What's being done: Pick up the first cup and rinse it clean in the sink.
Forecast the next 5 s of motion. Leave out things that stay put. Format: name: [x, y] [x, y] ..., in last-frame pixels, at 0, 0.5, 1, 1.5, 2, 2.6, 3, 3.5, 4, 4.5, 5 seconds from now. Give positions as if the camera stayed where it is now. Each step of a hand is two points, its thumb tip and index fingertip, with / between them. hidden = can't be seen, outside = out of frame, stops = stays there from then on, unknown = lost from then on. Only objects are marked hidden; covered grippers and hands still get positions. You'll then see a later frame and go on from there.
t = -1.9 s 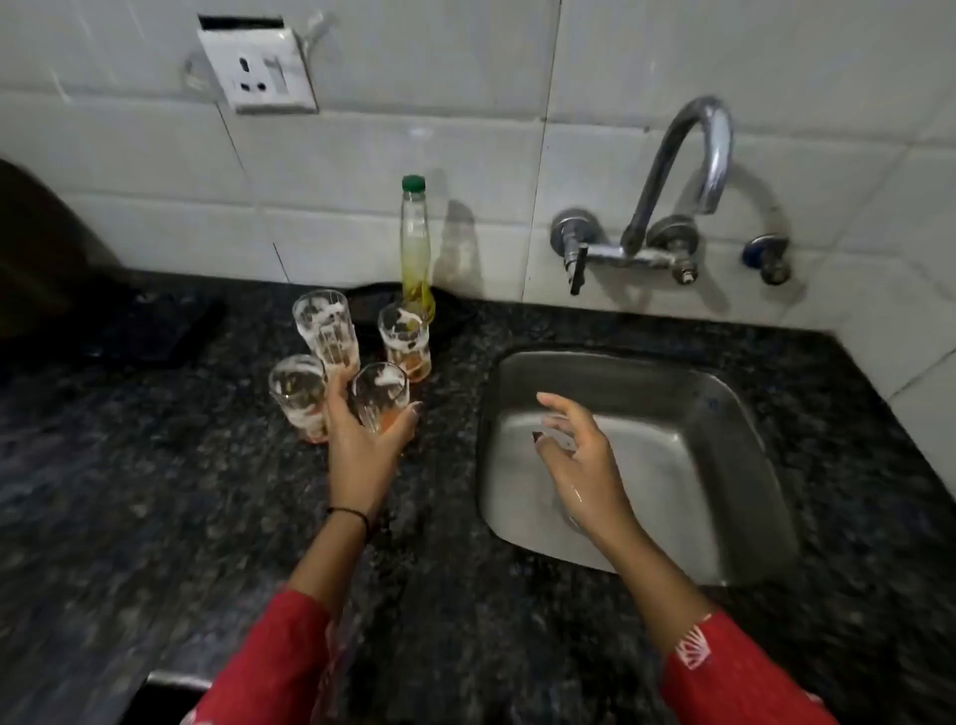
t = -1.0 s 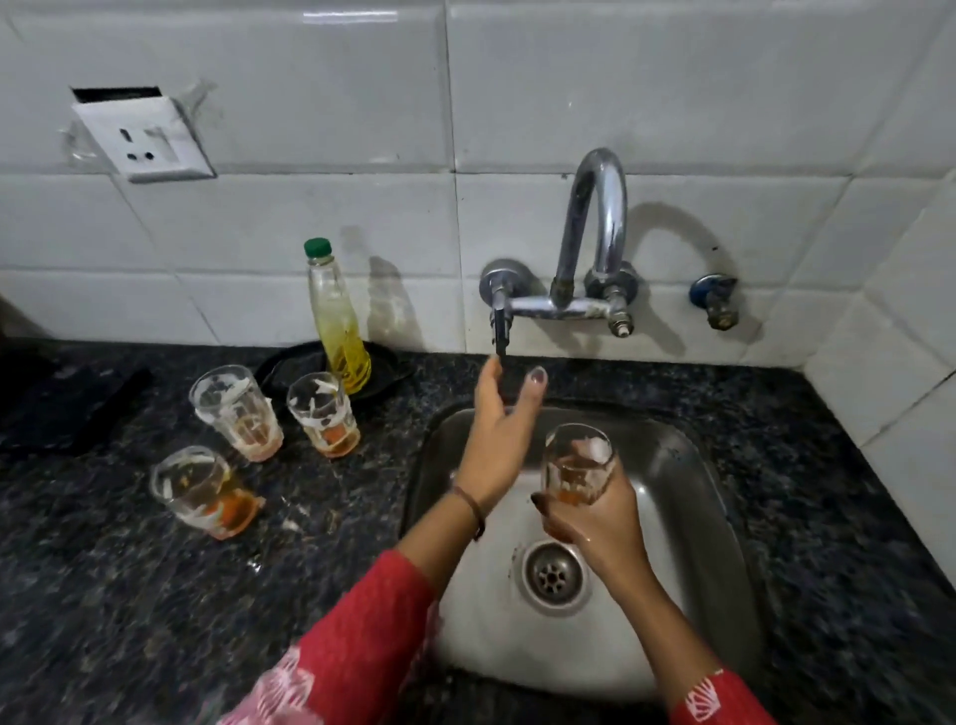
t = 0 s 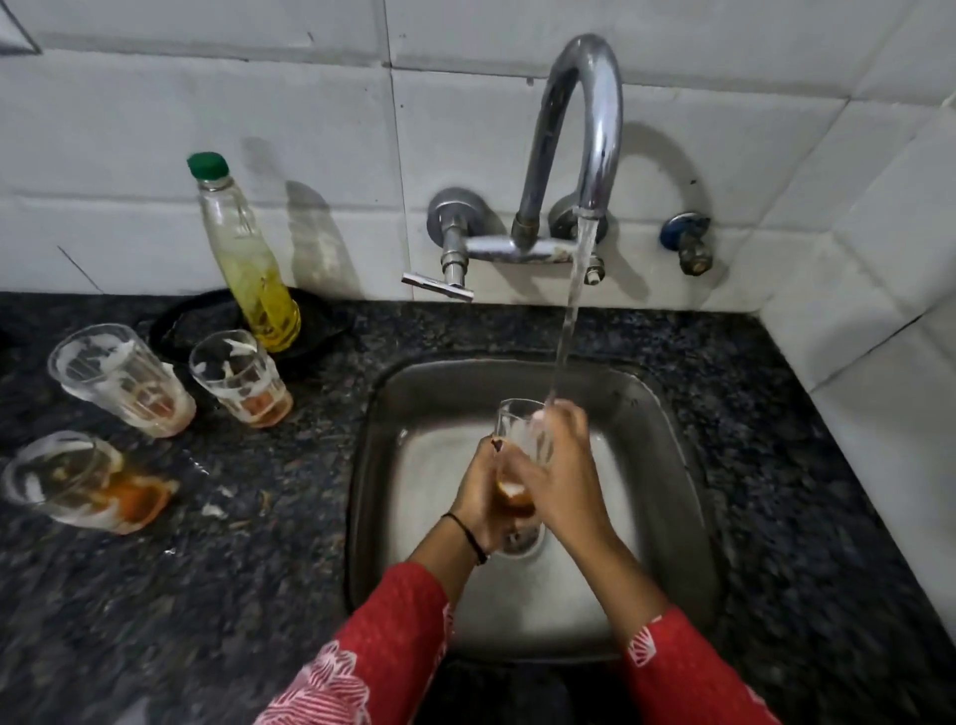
small clear drinking glass: [518, 453] [517, 425] [519, 407] [518, 410] [519, 412] [510, 421] [517, 421] stops
left hand: [510, 439]/[543, 464] [480, 415]/[495, 425] [503, 371]/[540, 398] [511, 379]/[529, 405] [521, 383]/[539, 407] [511, 385]/[535, 415] [512, 382]/[535, 415] [507, 387]/[535, 418] [516, 385]/[535, 413] [505, 395]/[536, 426] [510, 387]/[534, 417]
right hand: [505, 444]/[522, 416] [502, 448]/[483, 441] [499, 412]/[487, 416] [490, 433]/[489, 433] [515, 447]/[504, 437] [519, 437]/[510, 443] [524, 442]/[516, 440] [521, 431]/[504, 439] [513, 434]/[502, 433] [522, 433]/[509, 437] [521, 431]/[505, 450]

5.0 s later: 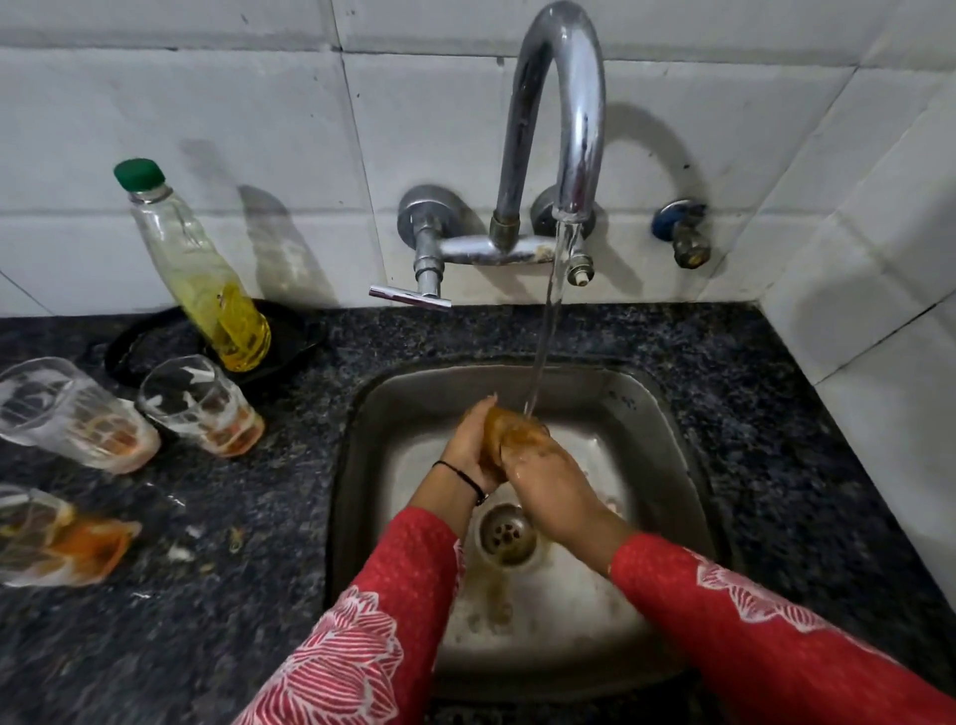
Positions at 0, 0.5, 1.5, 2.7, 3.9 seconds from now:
left hand: [498, 396]/[525, 426] [507, 397]/[533, 425] [457, 400]/[511, 408] [547, 457]/[530, 432] [539, 434]/[552, 444]
right hand: [510, 447]/[495, 468] [519, 452]/[508, 454] [535, 422]/[518, 430] [496, 386]/[509, 408] [504, 391]/[506, 412]

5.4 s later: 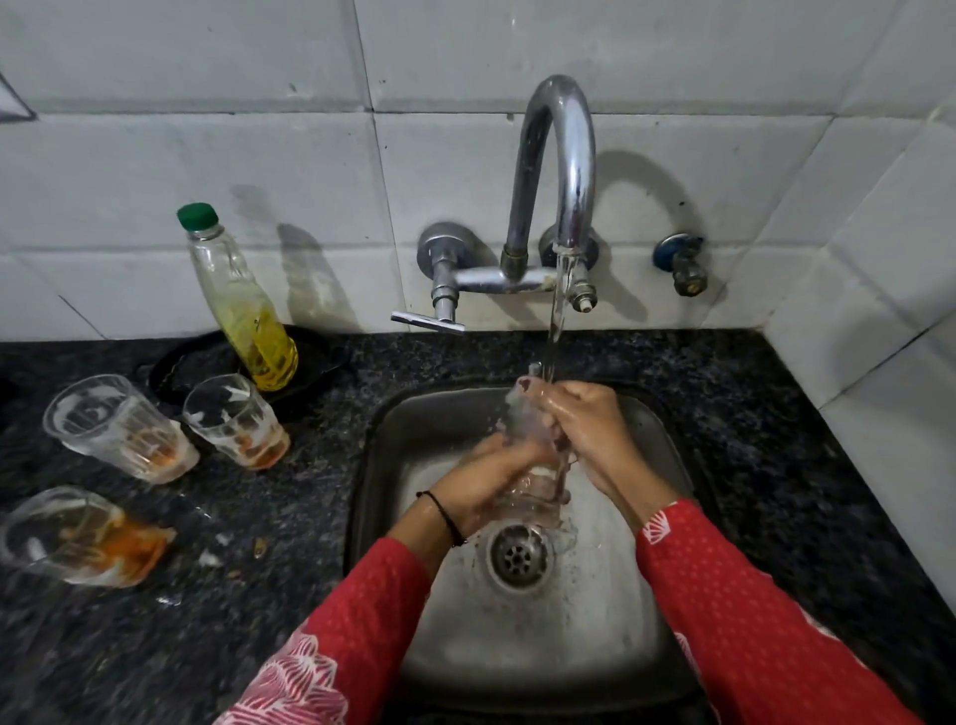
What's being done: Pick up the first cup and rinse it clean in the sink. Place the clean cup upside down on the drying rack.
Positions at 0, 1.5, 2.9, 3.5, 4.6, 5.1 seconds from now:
small clear drinking glass: [533, 441] [523, 424] [399, 494] outside outside outside
left hand: [567, 453]/[572, 451] [458, 325]/[435, 313] [364, 561]/[333, 486] outside outside outside
right hand: [523, 386]/[529, 409] [501, 417]/[530, 375] [448, 488]/[442, 478] outside outside outside/[48, 480]

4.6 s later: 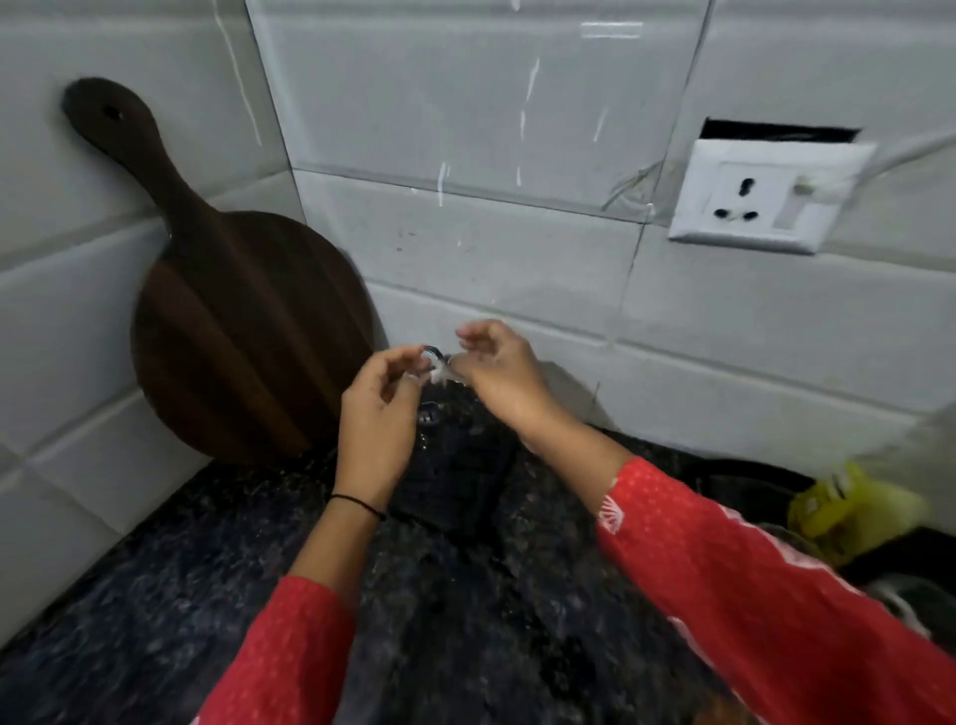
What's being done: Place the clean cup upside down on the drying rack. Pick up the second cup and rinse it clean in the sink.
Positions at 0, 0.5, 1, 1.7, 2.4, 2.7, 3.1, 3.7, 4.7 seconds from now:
left hand: [414, 374]/[428, 348] outside/[709, 697] outside outside outside outside outside outside outside
right hand: [445, 360]/[454, 333] outside outside outside outside outside outside outside outside

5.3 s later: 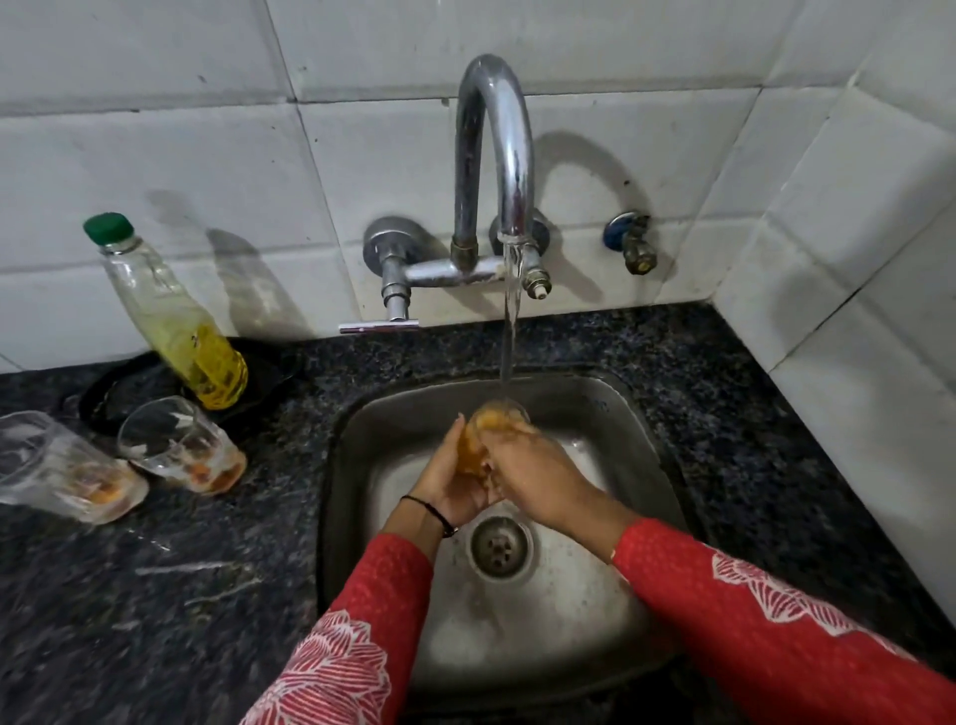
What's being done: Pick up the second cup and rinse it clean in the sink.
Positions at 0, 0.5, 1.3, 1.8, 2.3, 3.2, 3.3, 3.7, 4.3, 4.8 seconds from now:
clear drinking glass: [490, 438] [514, 462] [483, 436] [493, 448] [490, 420] [488, 435] [487, 430] [501, 456] [476, 444] [492, 421]
chrome tap lever handle: [378, 326] [378, 326] [378, 326] [378, 326] [378, 326] [378, 326] [378, 326] [378, 326] [378, 326] [398, 303]
left hand: [465, 415]/[512, 434] [523, 410]/[522, 406] [499, 437]/[504, 416] [521, 443]/[504, 420] [520, 464]/[483, 390] [522, 460]/[489, 389] [519, 461]/[481, 390] [516, 436]/[511, 405] [475, 509]/[467, 447] [400, 317]/[375, 276]
right hand: [491, 448]/[473, 432] [541, 470]/[525, 476] [489, 359]/[479, 384] [492, 391]/[493, 410] [477, 384]/[482, 411] [463, 418]/[472, 417] [472, 418]/[484, 419] [531, 434]/[505, 443] [456, 409]/[488, 373] [464, 388]/[503, 335]

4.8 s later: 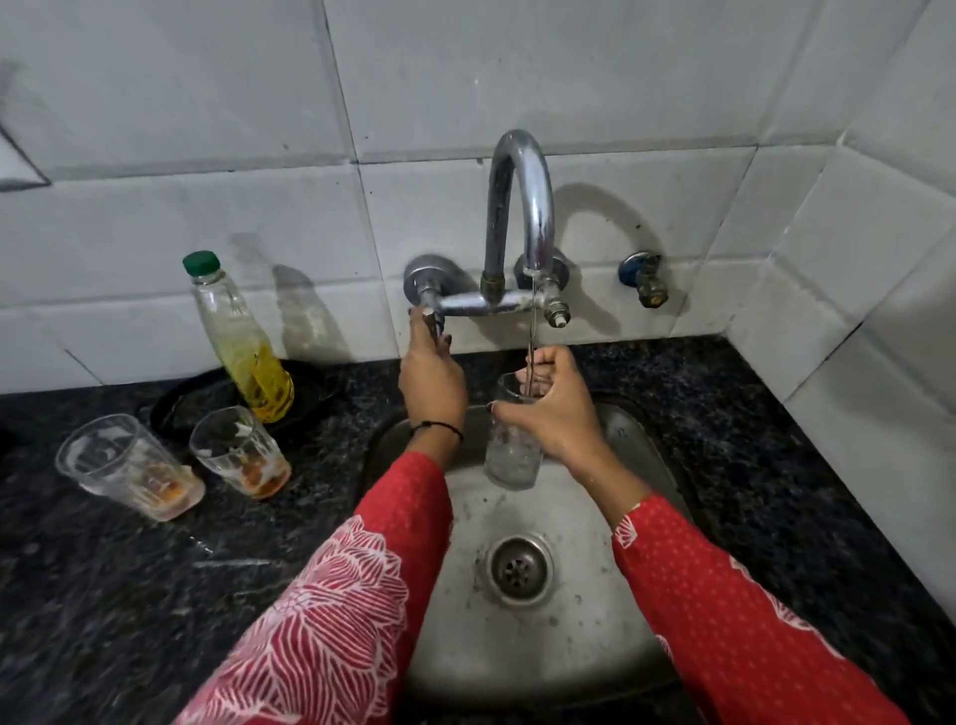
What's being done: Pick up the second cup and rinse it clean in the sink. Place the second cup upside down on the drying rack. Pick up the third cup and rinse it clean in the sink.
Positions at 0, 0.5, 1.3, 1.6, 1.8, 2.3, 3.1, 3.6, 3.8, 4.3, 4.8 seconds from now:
clear drinking glass: [515, 433] [505, 520] [421, 593] [309, 579] [103, 517] outside outside outside stops
tall ribbed clear glass: [130, 468] [130, 468] [130, 468] [130, 468] [130, 468] [130, 468] [130, 468] [130, 468] [130, 468] [204, 515] [534, 476]
left hand: [435, 340]/[415, 305] [445, 427]/[461, 424] [435, 628]/[386, 558] [323, 616]/[281, 527] [97, 561]/[27, 453] outside outside outside [46, 504]/outside [220, 543]/[183, 476] [462, 345]/[392, 348]
right hand: [491, 403]/[526, 357] [501, 467]/[505, 454] [485, 588]/[487, 561] [333, 610]/[307, 521] [171, 527]/[113, 453] outside outside outside [144, 509]/[189, 455] [221, 579]/[266, 485] [491, 516]/[538, 440]

